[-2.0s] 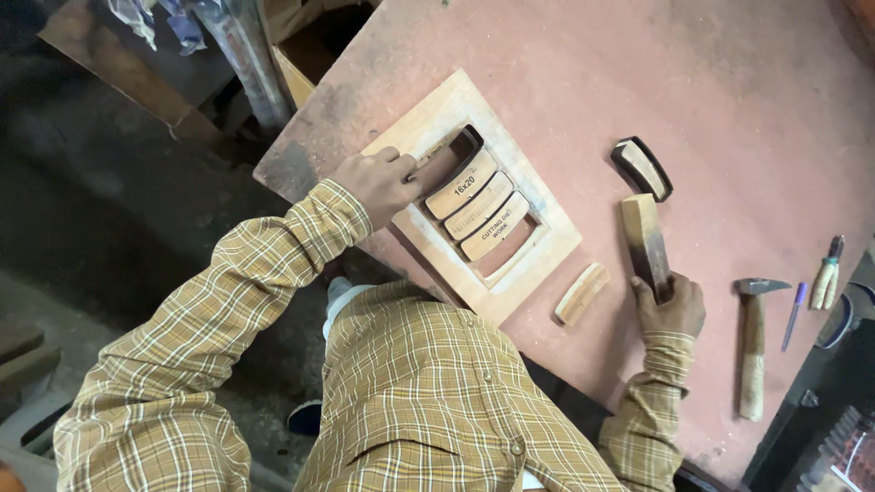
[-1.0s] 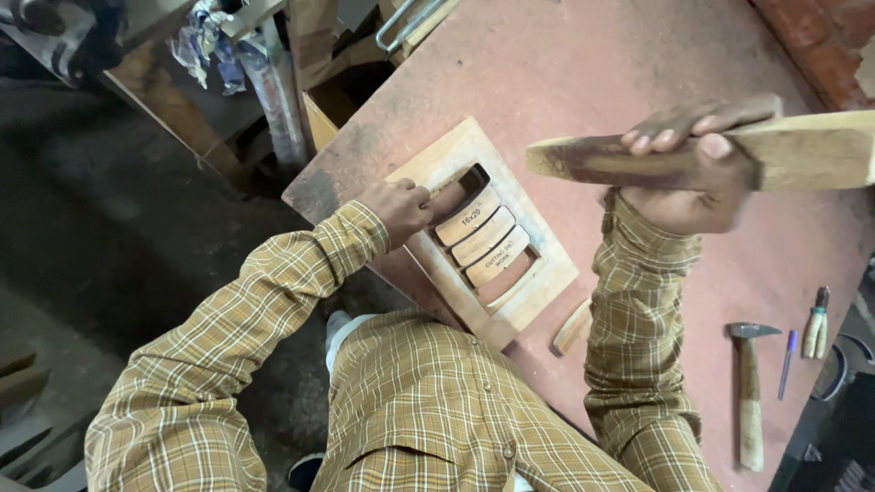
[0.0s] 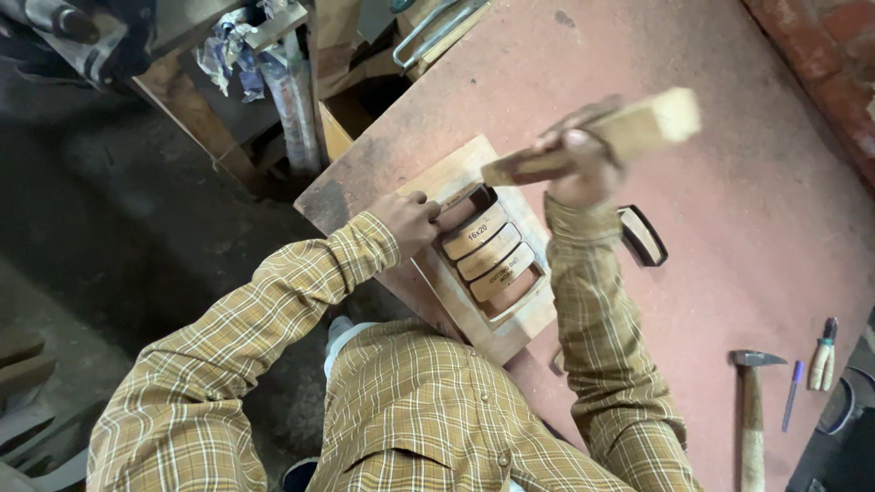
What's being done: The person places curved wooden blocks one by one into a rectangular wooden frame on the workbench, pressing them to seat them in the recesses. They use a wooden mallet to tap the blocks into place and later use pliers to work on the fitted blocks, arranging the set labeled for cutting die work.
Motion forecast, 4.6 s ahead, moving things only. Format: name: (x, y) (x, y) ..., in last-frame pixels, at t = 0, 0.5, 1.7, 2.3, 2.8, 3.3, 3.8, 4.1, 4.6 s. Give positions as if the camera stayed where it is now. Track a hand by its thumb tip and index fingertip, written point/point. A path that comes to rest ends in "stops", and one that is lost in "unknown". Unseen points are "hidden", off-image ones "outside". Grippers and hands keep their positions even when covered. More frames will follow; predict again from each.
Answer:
long wooden mallet stick: (595, 142) (611, 124) (587, 125) (643, 312) (631, 378) (631, 378) (631, 378) (631, 378) hidden
curved wooden block: (558, 362) (558, 362) (558, 362) (558, 362) (558, 362) (558, 362) (558, 362) (588, 345) (585, 294)
left hand: (422, 235)/(426, 228) (444, 212)/(463, 196) (437, 201)/(458, 196) (429, 202)/(439, 200) (476, 200)/(457, 172) (474, 219)/(470, 186) (479, 215)/(463, 192) (442, 272)/(454, 231) (447, 327)/(449, 281)
right hand: (588, 124)/(596, 100) (578, 90)/(575, 84) (569, 86)/(561, 88) (605, 290)/(624, 288) (468, 271)/(495, 222) (416, 273)/(452, 228) (432, 285)/(470, 239) (556, 336)/(604, 339) (580, 312)/(594, 290)

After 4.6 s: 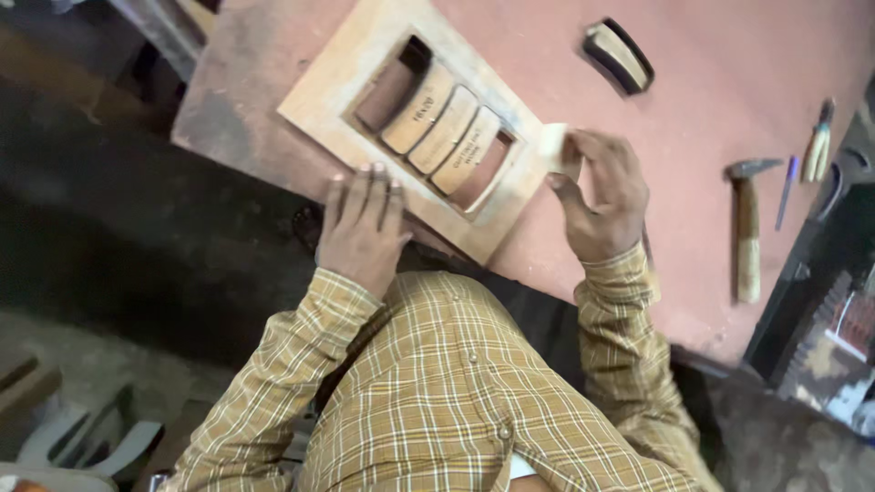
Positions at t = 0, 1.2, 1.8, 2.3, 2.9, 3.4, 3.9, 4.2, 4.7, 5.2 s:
long wooden mallet stick: hidden (629, 216) (681, 119) outside outside outside (463, 76) (547, 27) outside (628, 100)
curved wooden block: (554, 150) (407, 67) (408, 63) (398, 63) (392, 74) stops
left hand: (406, 234)/(392, 181) (413, 117)/(383, 79) (387, 106)/(379, 76) (387, 93)/(380, 67) (388, 140)/(330, 98) (445, 173)/(356, 153) (455, 173)/(375, 159) (435, 183)/(347, 150) (342, 236)/(252, 186) (345, 246)/(317, 182)
right hand: (554, 172)/(566, 139) (571, 159)/(611, 154) (739, 99)/(714, 88) outside outside unknown

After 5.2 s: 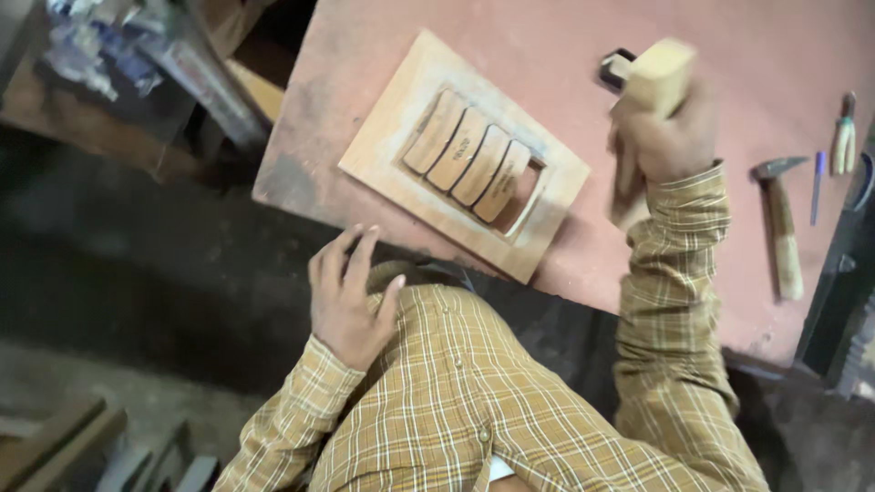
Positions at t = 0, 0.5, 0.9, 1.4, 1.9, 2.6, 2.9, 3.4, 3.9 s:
rectangular wooden die frame: (465, 156) (465, 156) (438, 118) (437, 119) (437, 119) (442, 110) (441, 112) (438, 122) (439, 121)
long wooden mallet stick: (647, 130) (709, 203) stops
curved wooden block: (619, 68) (619, 68) (603, 120) (516, 254) (560, 270) (621, 229) stops
black steel cutting blade loop: (617, 71) (617, 71) (596, 120) (511, 254) (535, 262) (623, 162) (591, 114) (470, 158) (449, 181)
left hand: (396, 279)/(371, 225) (536, 288)/(550, 257) (498, 238)/(497, 206) (510, 271)/(504, 241) (534, 260)/(532, 255) (510, 212)/(493, 183) (511, 237)/(479, 185) (423, 248)/(396, 186) (453, 238)/(400, 188)
right hand: (648, 94)/(624, 102) (651, 114)/(680, 88) (584, 117)/(601, 94) (524, 247)/(512, 228) (549, 268)/(540, 226) (634, 182)/(636, 163) (593, 165)/(587, 137) (498, 187)/(493, 155) (491, 186)/(475, 161)

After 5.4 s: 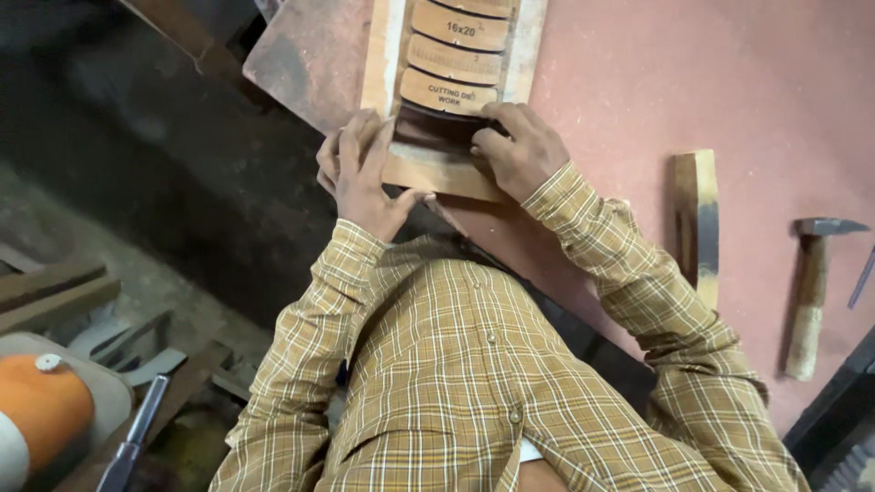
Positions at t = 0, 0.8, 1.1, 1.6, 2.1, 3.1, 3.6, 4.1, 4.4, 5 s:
rectangular wooden die frame: (454, 57) (454, 61) (455, 59) (458, 64) (458, 65) (468, 73) stops
curved wooden block: (619, 212) (619, 212) (619, 212) (619, 212) (619, 212) (626, 242) (466, 142) (472, 112) (485, 100) (460, 137)
black steel cutting blade loop: (442, 128) (446, 123) (446, 123) (461, 128) (483, 137) (446, 131) stops
left hand: (430, 195)/(392, 122) (425, 193)/(389, 112) (431, 196)/(409, 97) (460, 184)/(439, 94) (495, 99)/(511, 51) (458, 167)/(460, 125) (445, 148)/(430, 136) (455, 123)/(458, 57) (475, 106)/(481, 34) (433, 166)/(410, 123)
right hand: (477, 146)/(480, 136) (671, 179)/(707, 149) (676, 227)/(720, 197) (485, 200)/(503, 130) (483, 193)/(478, 124) (599, 235)/(649, 188) (493, 182)/(506, 140) (485, 160)/(499, 118) (476, 152)/(500, 114) (492, 164)/(488, 128)

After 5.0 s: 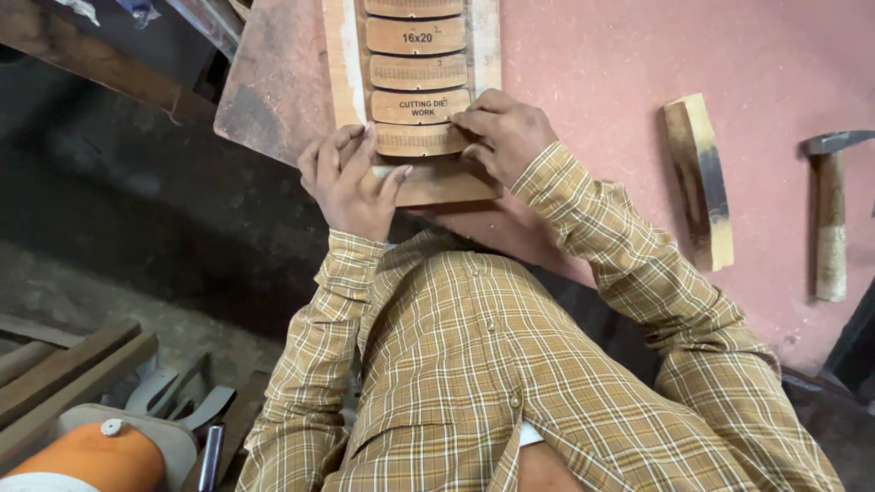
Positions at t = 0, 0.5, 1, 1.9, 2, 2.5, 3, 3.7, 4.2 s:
rectangular wooden die frame: (416, 71) (414, 69) (419, 37) (420, 45) (421, 46) (396, 23) (395, 27) (400, 31) (407, 27)
long wooden mallet stick: (700, 182) (704, 176) (602, 69) (476, 95) (488, 91) (494, 82) (427, 92) outside outside
curved wooden block: (420, 139) (390, 131) stops
left hand: (407, 167)/(373, 129) (401, 158)/(381, 135) (439, 153)/(388, 105) (427, 153)/(350, 115) (420, 160)/(319, 135) (345, 123)/(259, 116) (348, 122)/(264, 110) (378, 132)/(292, 93) (387, 135)/(299, 95)
right hand: (466, 150)/(454, 115) (677, 178)/(743, 161) (612, 103)/(637, 40) (527, 117)/(523, 26) (534, 149)/(541, 50) (509, 130)/(538, 52) (477, 126)/(479, 55) outside (645, 11)/outside

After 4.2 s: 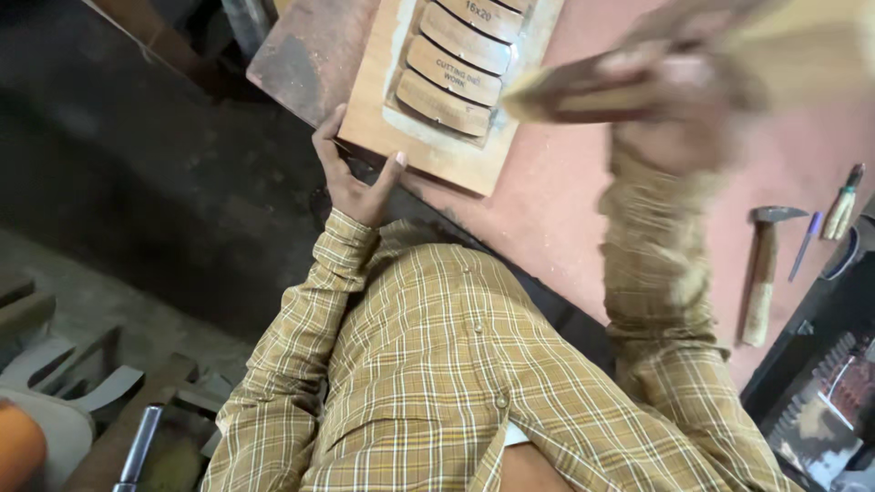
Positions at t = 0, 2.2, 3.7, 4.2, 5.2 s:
rectangular wooden die frame: (458, 48) (502, 36) (481, 27) (488, 30) (487, 35)
long wooden mallet stick: (684, 75) outside (683, 108) stops
metal hammer with wooden handle: (762, 271) (762, 271) (871, 293) (728, 222) (711, 200)
left hand: (413, 138)/(337, 82) (446, 204)/(483, 108) (530, 152)/(492, 53) (505, 196)/(481, 155) (514, 192)/(489, 149)
right hand: (656, 89)/(693, 61) outside (864, 276)/(827, 276) (630, 220)/(640, 224) (637, 225)/(629, 214)

